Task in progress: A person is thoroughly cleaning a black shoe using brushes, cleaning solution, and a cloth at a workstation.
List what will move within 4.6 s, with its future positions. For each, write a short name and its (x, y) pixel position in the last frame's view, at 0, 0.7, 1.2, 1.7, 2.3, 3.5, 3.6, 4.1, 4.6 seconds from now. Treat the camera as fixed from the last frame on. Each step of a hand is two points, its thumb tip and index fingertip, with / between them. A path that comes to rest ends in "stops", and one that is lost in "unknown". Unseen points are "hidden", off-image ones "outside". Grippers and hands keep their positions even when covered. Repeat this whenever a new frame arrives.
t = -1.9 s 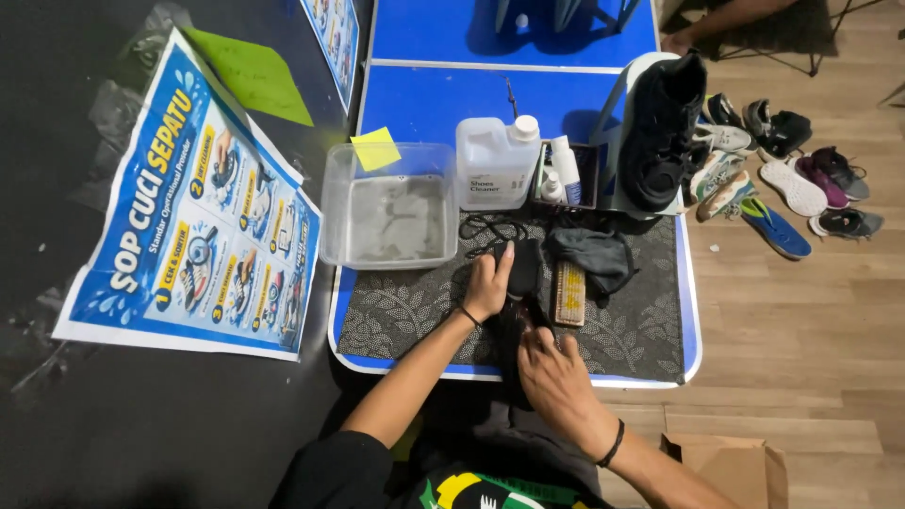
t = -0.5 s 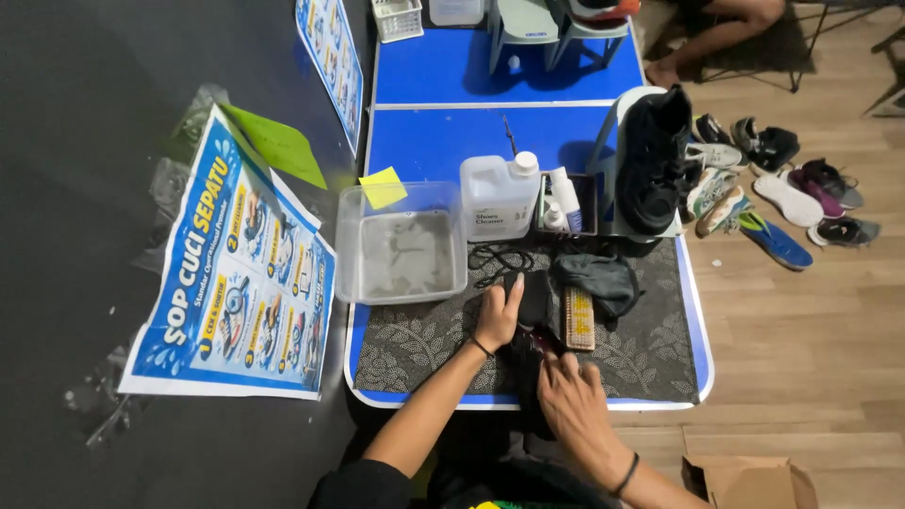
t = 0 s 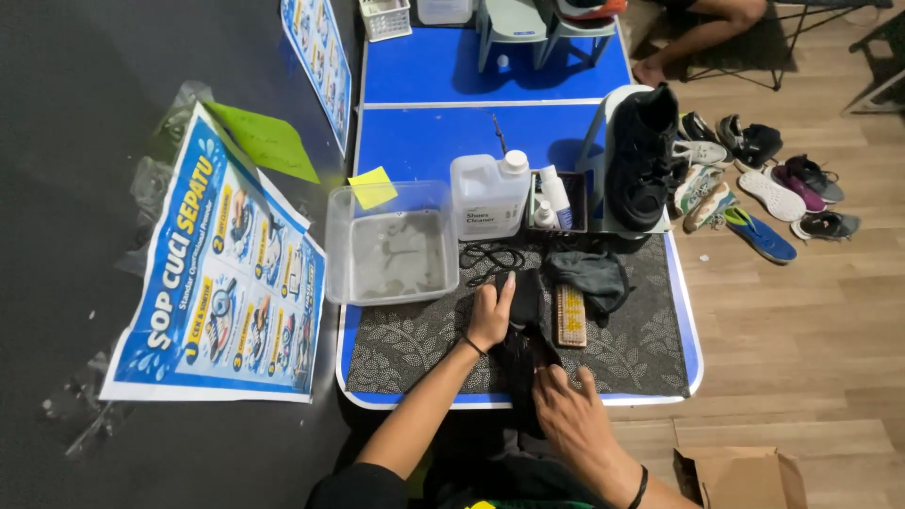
black shoe: (523, 342) (523, 347) (525, 327) (522, 336) (524, 336) (525, 329) (524, 332) (521, 322) (521, 336)
right hand: (546, 410)/(534, 375) (546, 399)/(526, 378) (527, 375)/(523, 357) (530, 380)/(523, 359) (533, 382)/(527, 348) (537, 377)/(528, 343) (541, 387)/(530, 355) (525, 370)/(523, 344) (531, 381)/(526, 358)

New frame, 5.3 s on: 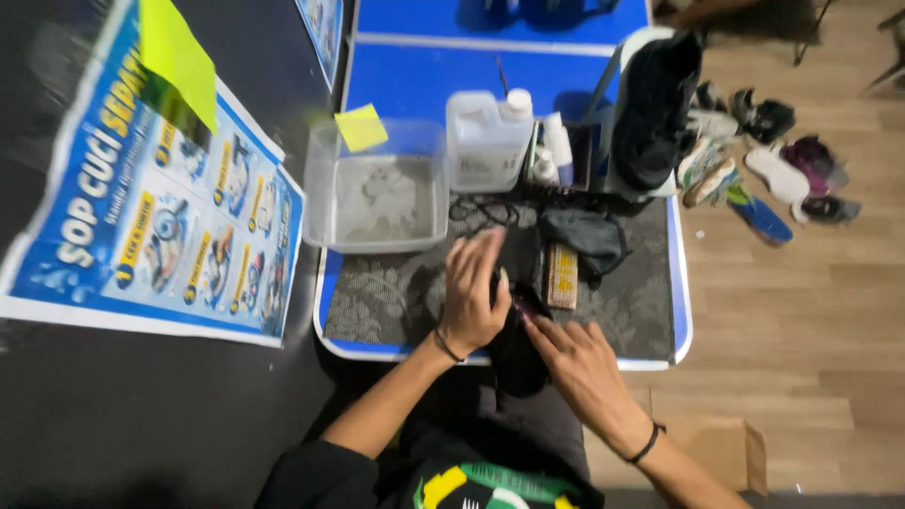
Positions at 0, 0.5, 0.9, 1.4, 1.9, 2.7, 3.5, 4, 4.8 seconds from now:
black shoe: (519, 320) (514, 304) (514, 305) (512, 305) (515, 307) (520, 306) (512, 284) (512, 302) (514, 277)
pink-handled brush: (525, 314) (526, 301) (526, 339) (517, 310) (642, 315) (626, 311) stops
grey and yellow cloth: (585, 239) (585, 239) (585, 239) (585, 239) (585, 239) (585, 239) (521, 299) (514, 291) hidden
left hand: (504, 275)/(500, 231) (484, 318)/(502, 312) (484, 323)/(494, 316) (489, 319)/(499, 316) (486, 321)/(500, 320) (494, 325)/(505, 317) (498, 322)/(499, 308) (494, 321)/(496, 307) (499, 303)/(495, 324)
right hand: (554, 344)/(530, 323) (552, 335)/(532, 310) (572, 398)/(528, 358) (543, 356)/(518, 328) (682, 340)/(673, 331) (613, 263)/(635, 226) (517, 347)/(519, 344) (518, 347)/(512, 336) (512, 317)/(506, 300)

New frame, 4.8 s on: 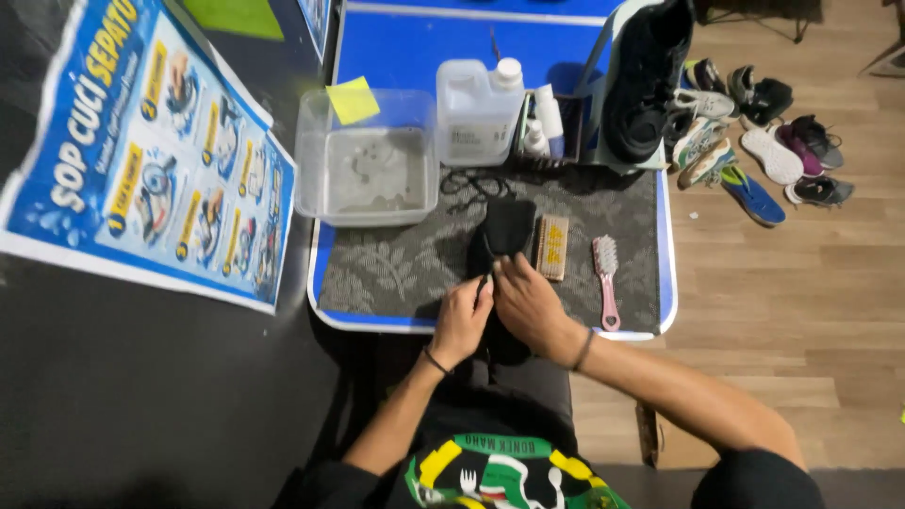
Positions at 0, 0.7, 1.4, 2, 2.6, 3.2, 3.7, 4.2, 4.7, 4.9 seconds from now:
black shoe: (503, 257) (506, 263) (494, 261) (493, 263) (500, 265) (502, 285) (500, 279) (500, 267) (497, 261) (496, 259)
grey and yellow cloth: hidden hidden hidden hidden (491, 269) (586, 248) (497, 302) (492, 273) (495, 272) hidden
right hand: (502, 298)/(496, 282) (504, 301)/(494, 275) (500, 296)/(499, 274) (505, 308)/(497, 282) (504, 303)/(506, 293) (649, 249)/(654, 262) (523, 326)/(506, 316) (511, 322)/(492, 272) (497, 308)/(495, 289) (499, 286)/(499, 270)

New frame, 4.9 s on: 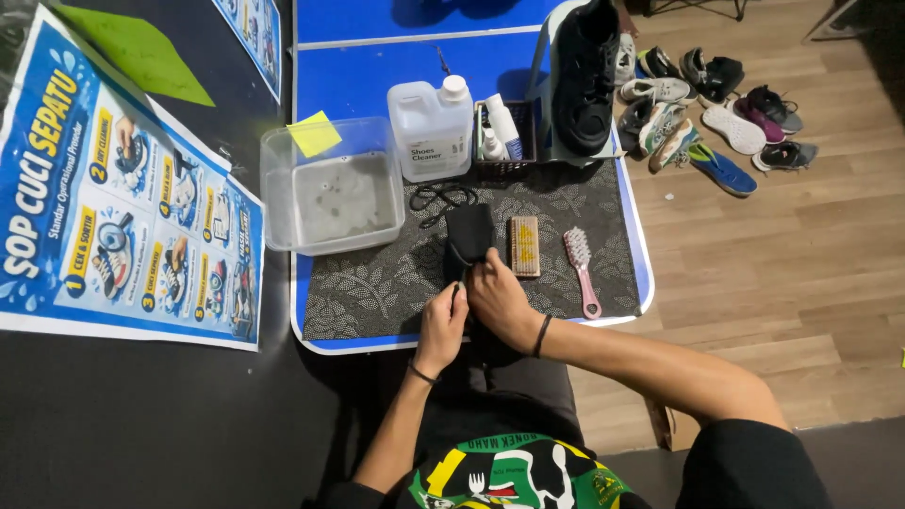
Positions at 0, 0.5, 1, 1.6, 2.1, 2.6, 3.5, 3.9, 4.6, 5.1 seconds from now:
black shoe: (471, 263) (472, 267) (483, 266) (484, 271) (486, 282) (485, 285) (491, 297) (491, 296) (468, 323) (475, 293)
grey and yellow cloth: hidden hidden hidden hidden (485, 287) (575, 231) (564, 214) stops
left hand: (459, 287)/(457, 310) (463, 287)/(462, 310) (458, 285)/(457, 309) (460, 286)/(457, 311) (458, 282)/(458, 310) (461, 286)/(460, 306) (497, 297)/(514, 284) (503, 281)/(510, 283) (446, 303)/(446, 297) (452, 288)/(445, 291)
right hand: (481, 289)/(479, 274) (485, 317)/(482, 301) (477, 300)/(484, 282) (482, 301)/(491, 287) (499, 330)/(505, 326) (598, 240)/(593, 187) (489, 372)/(494, 322) (502, 372)/(513, 347) (573, 297)/(601, 274) (579, 306)/(595, 312)

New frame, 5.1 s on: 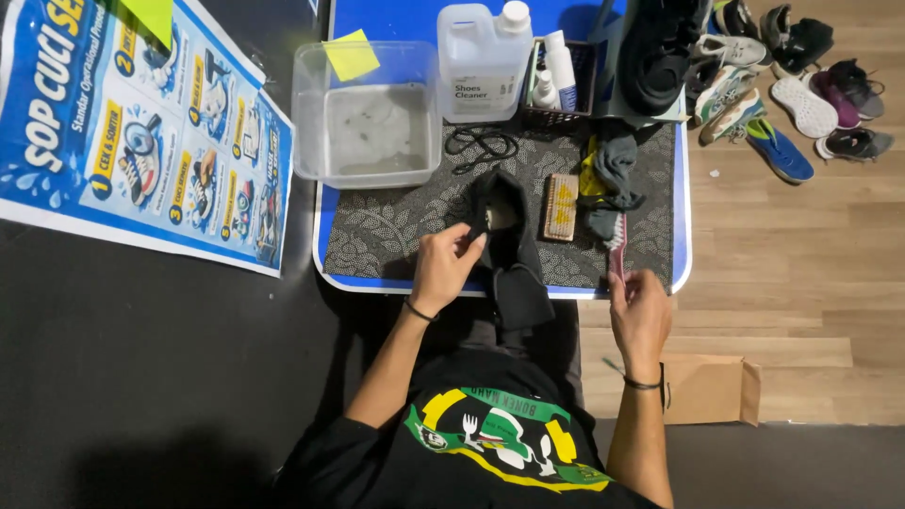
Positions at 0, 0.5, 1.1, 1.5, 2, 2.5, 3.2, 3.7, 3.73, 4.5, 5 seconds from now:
black shoe: (508, 247) (510, 245) (507, 259) (505, 269) (499, 268) (501, 267) (508, 259) (508, 249) stops
pink-handled brush: (618, 252) (597, 261) (376, 139) (372, 131) (366, 133) (364, 132) (365, 125) (366, 96) (367, 97) (353, 94) (351, 90)
left hand: (484, 239)/(476, 241) (490, 226)/(483, 231) (488, 226)/(480, 227) (492, 225)/(479, 229) (490, 228)/(478, 230) (491, 229)/(480, 230) (490, 224)/(478, 229) stops
right hand: (612, 276)/(627, 284) (618, 303)/(615, 302) (423, 137)/(417, 139) (407, 147)/(411, 154) (403, 144)/(408, 150) (407, 148)/(415, 154) (401, 142)/(401, 141) (399, 98)/(399, 95) (398, 99)/(397, 96) (384, 92)/(385, 92) (384, 86)/(387, 86)

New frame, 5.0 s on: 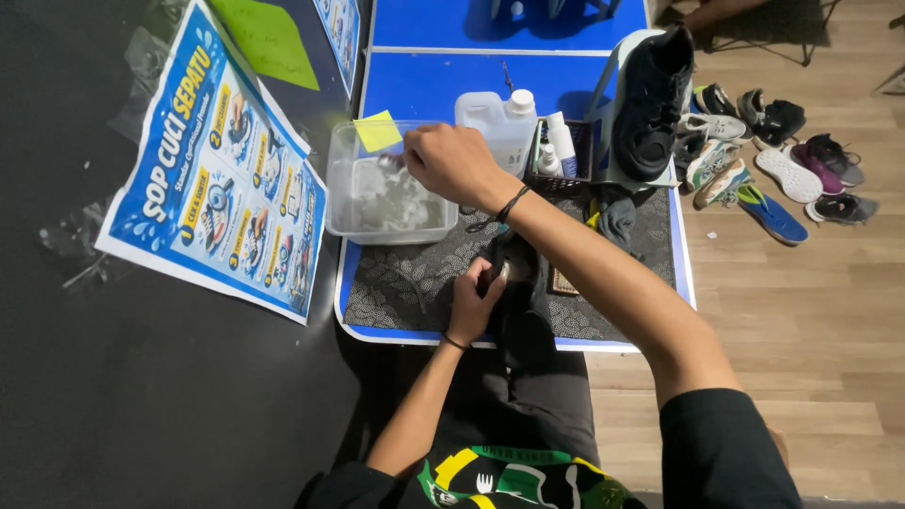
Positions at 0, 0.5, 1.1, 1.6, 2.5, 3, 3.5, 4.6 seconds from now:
pink-handled brush: (394, 160) (396, 165) (397, 168) (423, 162) (543, 268) (515, 269) (519, 273) (519, 282)
left hand: (504, 274)/(493, 281) (505, 271)/(492, 281) (505, 270)/(492, 280) (502, 276)/(491, 281) (503, 279)/(494, 286) (504, 275)/(497, 288) (528, 244)/(519, 234) (517, 234)/(534, 235)
right hand: (412, 156)/(414, 156) (412, 160)/(413, 161) (413, 165)/(412, 165) (457, 160)/(451, 182) (565, 305)/(557, 284) (531, 303)/(521, 283) (549, 314)/(530, 286) (541, 319)/(532, 297)

